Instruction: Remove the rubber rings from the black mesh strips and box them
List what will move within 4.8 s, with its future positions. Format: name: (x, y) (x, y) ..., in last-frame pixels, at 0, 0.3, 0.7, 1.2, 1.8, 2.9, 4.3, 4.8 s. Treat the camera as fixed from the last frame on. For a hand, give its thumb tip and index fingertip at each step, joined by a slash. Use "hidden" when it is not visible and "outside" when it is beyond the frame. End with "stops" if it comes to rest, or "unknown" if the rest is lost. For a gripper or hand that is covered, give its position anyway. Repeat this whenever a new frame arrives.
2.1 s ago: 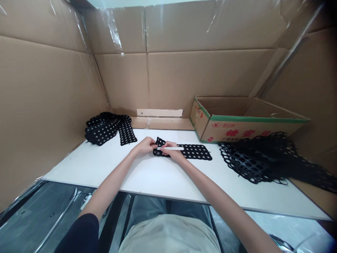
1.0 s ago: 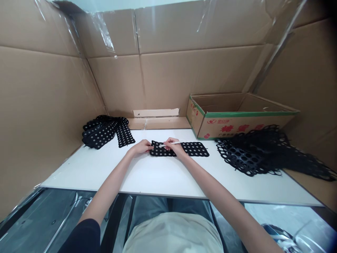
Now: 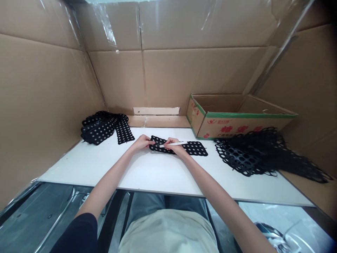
left hand: (156, 143)/(149, 146) (157, 140)/(152, 144) (160, 144)/(157, 147) (156, 145)/(151, 148) (154, 144)/(148, 147) (159, 143)/(153, 148) (155, 141)/(150, 145) (158, 137)/(153, 141)
right hand: (165, 145)/(167, 145) (163, 145)/(166, 146) (159, 145)/(165, 148) (164, 137)/(165, 145) (165, 145)/(167, 145) (160, 141)/(166, 147) (169, 142)/(168, 144) (165, 144)/(167, 145)

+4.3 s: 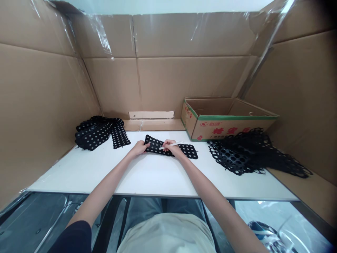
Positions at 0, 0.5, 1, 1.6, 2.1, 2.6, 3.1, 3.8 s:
right hand: (164, 145)/(164, 147) (161, 147)/(163, 148) (157, 143)/(162, 149) (162, 138)/(161, 145) (165, 142)/(165, 145) (162, 146)/(163, 147) (161, 146)/(163, 148) (158, 141)/(160, 147)

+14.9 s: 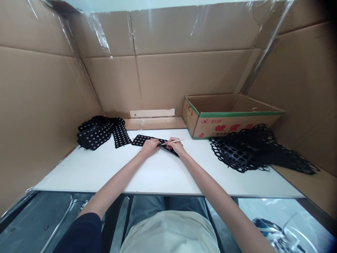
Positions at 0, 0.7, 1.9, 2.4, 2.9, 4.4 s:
white pen-like tool: (174, 141) (171, 144) (179, 143) (178, 143) (176, 144) (182, 145)
right hand: (165, 142)/(169, 145) (164, 144)/(166, 144) (170, 143)/(174, 146) (170, 143)/(173, 145) (169, 145)/(171, 145) (173, 146)/(176, 148)

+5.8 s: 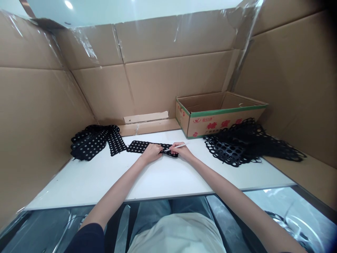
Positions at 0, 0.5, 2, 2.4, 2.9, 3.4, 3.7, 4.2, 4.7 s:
white pen-like tool: (176, 147) (177, 146) (175, 149) (175, 149) (178, 146) (184, 147) (183, 148) stops
left hand: (161, 153)/(161, 152) (160, 152)/(161, 152) (161, 152)/(162, 152) (161, 152)/(162, 151) (163, 153)/(165, 152) (162, 153)/(163, 152) (165, 154)/(167, 153) stops
right hand: (170, 148)/(172, 151) (170, 147)/(173, 150) (168, 150)/(170, 151) (169, 151)/(170, 150) (173, 148)/(175, 149) (178, 148)/(180, 149) (176, 148)/(181, 149) (174, 149)/(180, 151) (173, 150)/(178, 151)

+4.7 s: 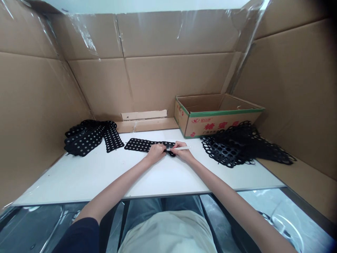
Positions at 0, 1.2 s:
right hand: (170, 149)/(175, 150) (176, 149)/(182, 151)

